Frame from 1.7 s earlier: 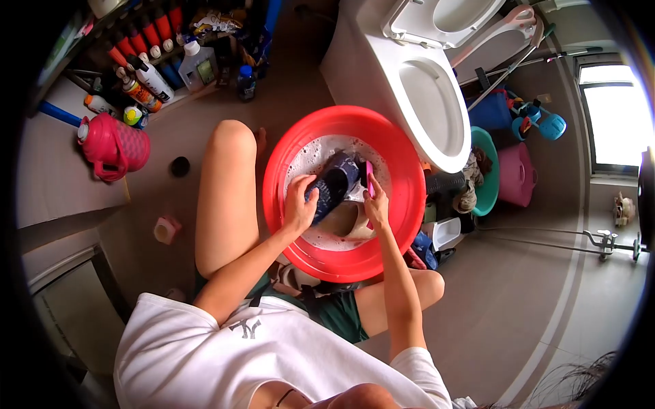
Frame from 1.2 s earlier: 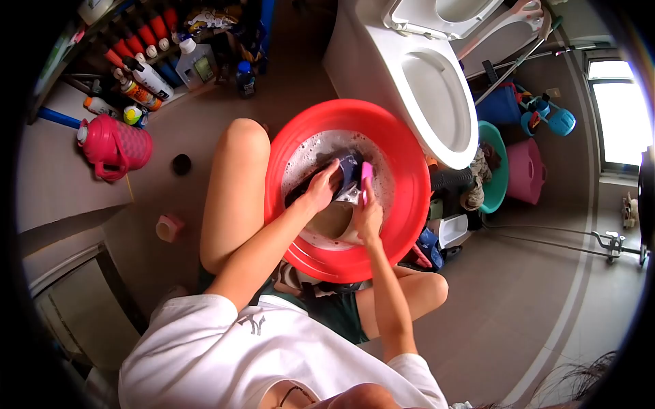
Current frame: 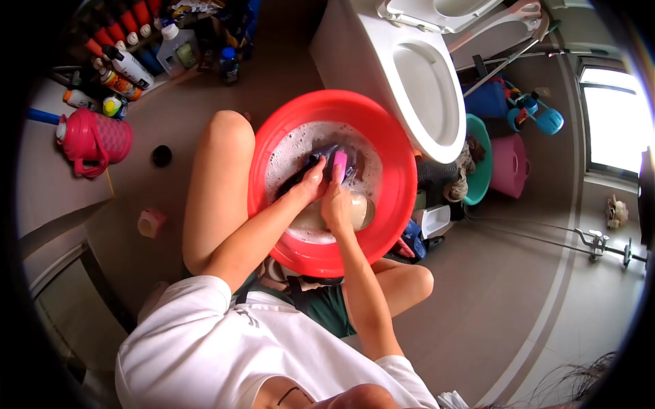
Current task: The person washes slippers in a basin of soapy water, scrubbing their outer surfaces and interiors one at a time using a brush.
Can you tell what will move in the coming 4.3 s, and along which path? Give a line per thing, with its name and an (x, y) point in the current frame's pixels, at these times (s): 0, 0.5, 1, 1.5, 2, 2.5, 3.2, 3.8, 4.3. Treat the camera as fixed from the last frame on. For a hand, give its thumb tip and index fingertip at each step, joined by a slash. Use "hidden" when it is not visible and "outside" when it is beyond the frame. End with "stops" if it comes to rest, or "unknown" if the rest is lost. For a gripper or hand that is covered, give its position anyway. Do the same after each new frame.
pink scrub brush: (340, 165) (342, 170) (334, 183) (338, 156) (325, 174) (343, 160) (342, 142) (316, 175) (355, 174)
left hand: (322, 155)/(339, 163) (317, 156)/(337, 162) (319, 160)/(336, 166) (327, 157)/(343, 168) (311, 148)/(333, 163) (323, 157)/(337, 157) (318, 153)/(331, 151) (302, 150)/(326, 167) (349, 186)/(350, 180)
right hand: (332, 185)/(342, 165) (336, 185)/(343, 171) (327, 199)/(337, 180) (332, 171)/(341, 154) (319, 196)/(326, 174) (339, 185)/(346, 161) (340, 153)/(342, 134) (322, 199)/(319, 175) (363, 200)/(360, 174)

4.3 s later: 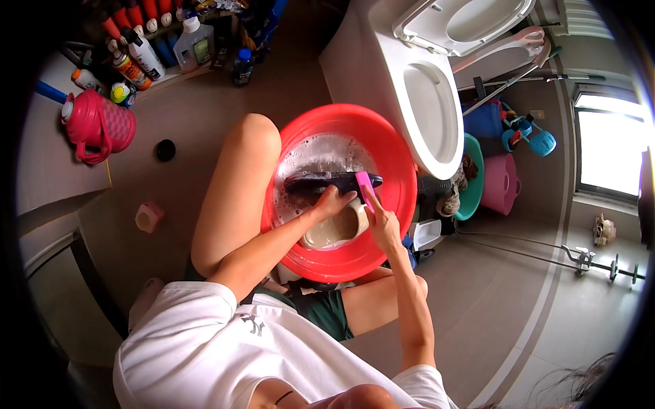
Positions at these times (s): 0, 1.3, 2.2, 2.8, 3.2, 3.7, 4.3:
dark navy slipper: (332, 182) (324, 173) (319, 161) (315, 164) (315, 168) stops
pink scrub brush: (363, 185) (357, 154) (364, 165) (342, 146) (348, 170) (336, 170) (344, 151)
left hand: (355, 196)/(356, 190) (349, 177)/(344, 183) (330, 150)/(338, 153) (327, 153)/(344, 158) (329, 154)/(346, 159) (325, 150)/(340, 156) (332, 151)/(341, 157)
right hand: (369, 209)/(368, 186) (366, 174)/(364, 155) (361, 175)/(367, 164) (337, 166)/(348, 146) (339, 191)/(353, 173) (332, 193)/(341, 173) (344, 175)/(356, 156)

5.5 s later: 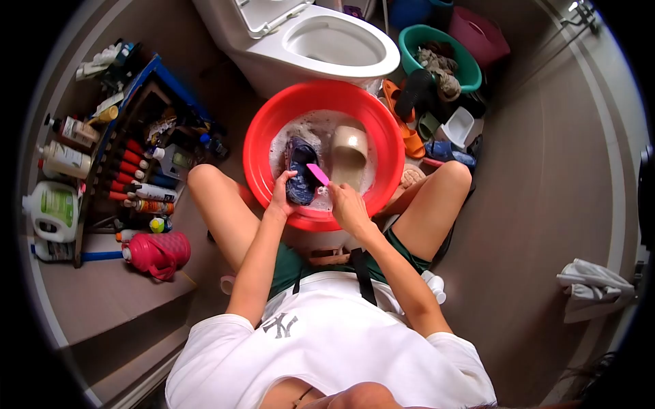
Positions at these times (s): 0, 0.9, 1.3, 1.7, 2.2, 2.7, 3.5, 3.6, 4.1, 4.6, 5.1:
pink scrub brush: (317, 174) (297, 163) (298, 140) (309, 170) (315, 173) (306, 138) (304, 162) (302, 163) (296, 169) (305, 194) (309, 181)
right hand: (338, 195)/(331, 184) (304, 185)/(306, 183) (304, 160)/(306, 162) (315, 182)/(316, 178) (316, 187)/(320, 185) (305, 163)/(309, 161) (305, 175)/(304, 162) (300, 166)/(302, 160) (314, 195)/(304, 181) (332, 230)/(320, 207) (309, 165)/(312, 163)

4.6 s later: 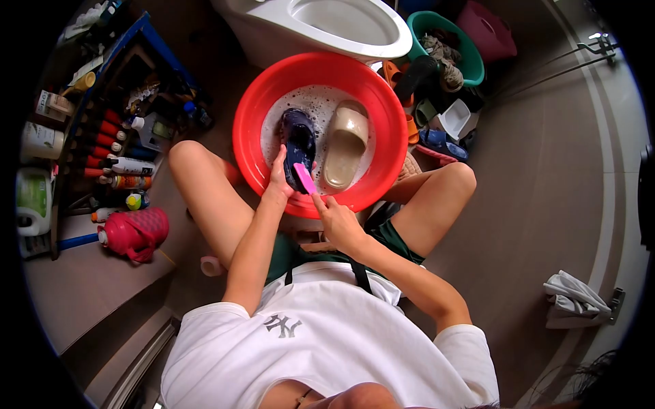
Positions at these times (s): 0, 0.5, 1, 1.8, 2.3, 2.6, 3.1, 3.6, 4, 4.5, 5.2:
dark navy slipper: (298, 148) (301, 149) (303, 150) (319, 133) (316, 125) (296, 115) (270, 96) (244, 67) (326, 56) (408, 112) (408, 112)
pink scrub brush: (304, 178) (306, 162) (309, 149) (313, 183) (339, 152) (367, 132) (371, 92) (365, 117) (377, 115) (371, 115) (392, 89)
left hand: (283, 143)/(307, 147) (291, 141)/(309, 139) (293, 151)/(303, 148) (308, 141)/(301, 131) (313, 154)/(305, 130) (302, 144)/(293, 119) (323, 127)/(287, 86) (341, 107)/(324, 67) (381, 94)/(376, 58) (402, 71)/(399, 66) (355, 143)/(365, 117)
right hand: (331, 218)/(320, 193) (306, 144)/(309, 142) (318, 167)/(315, 153) (326, 198)/(318, 185) (361, 161)/(349, 154) (395, 150)/(384, 141) (390, 113)/(382, 105) (381, 128)/(374, 124) (389, 134)/(384, 129) (386, 131)/(382, 128) (401, 110)/(395, 102)

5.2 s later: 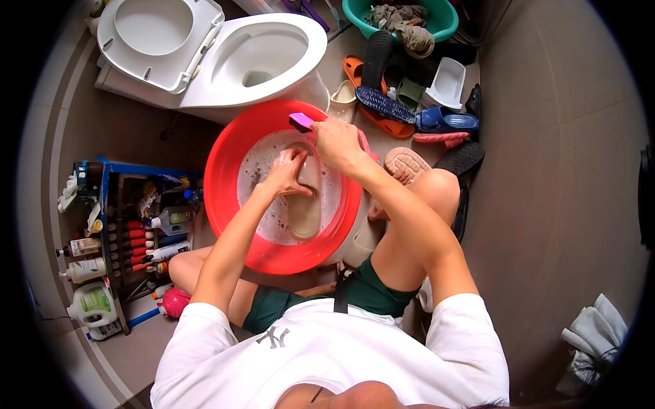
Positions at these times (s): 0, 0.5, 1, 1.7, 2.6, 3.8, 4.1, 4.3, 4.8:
beige slide slipper: (301, 191) (296, 188) (280, 197) (281, 206) (276, 203) (277, 199) (277, 200) (277, 199) (270, 202)
pink scrub brush: (301, 122) (302, 148) (284, 158) (289, 180) (270, 173) (262, 190) (253, 171) (263, 195) (243, 175)
left hand: (307, 186)/(305, 155) (288, 176)/(295, 174) (259, 181)/(274, 177) (274, 189)/(283, 185) (265, 190)/(276, 181) (246, 194)/(264, 178) (247, 193)/(266, 178) (245, 195)/(263, 178) (244, 197)/(259, 177)
right hand: (322, 138)/(315, 132) (318, 158)/(322, 159) (308, 163)/(305, 159) (300, 206)/(299, 187) (283, 194)/(279, 181) (286, 214)/(269, 193) (274, 190)/(259, 172) (291, 221)/(273, 202) (263, 192)/(249, 173)

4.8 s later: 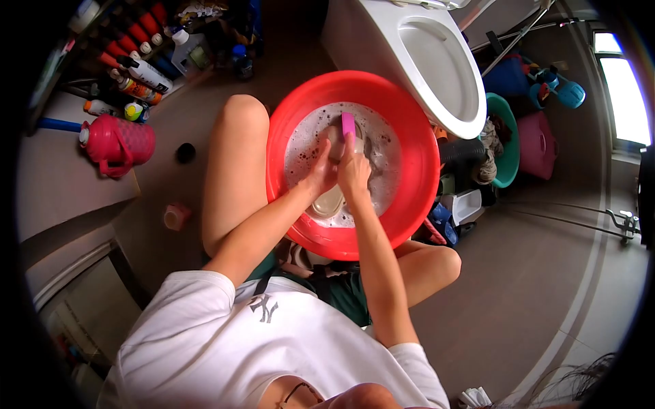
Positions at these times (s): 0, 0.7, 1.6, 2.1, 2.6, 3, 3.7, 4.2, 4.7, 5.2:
beige slide slipper: (336, 169) (338, 168) (354, 177) (358, 160) (354, 180) (359, 180) (363, 175) (359, 171) (355, 176) (355, 176)
pink scrub brush: (347, 126) (334, 147) (367, 150) (390, 183) (367, 168) (358, 123) (391, 237) (412, 157) (391, 195) (375, 126)
left hand: (324, 140)/(355, 143) (320, 143)/(343, 147) (358, 169)/(369, 165) (374, 188)/(364, 169) (358, 210)/(362, 195) (362, 207)/(366, 188) (364, 184)/(368, 170) (366, 152)/(375, 150) (346, 144)/(363, 148) (349, 144)/(362, 150)
right hand: (344, 158)/(354, 132) (338, 186)/(343, 159) (371, 187)/(373, 159) (395, 222)/(401, 197) (372, 203)/(374, 179) (370, 148)/(366, 128) (388, 272)/(397, 254) (417, 216)/(419, 177) (384, 231)/(396, 210) (386, 160)/(385, 137)

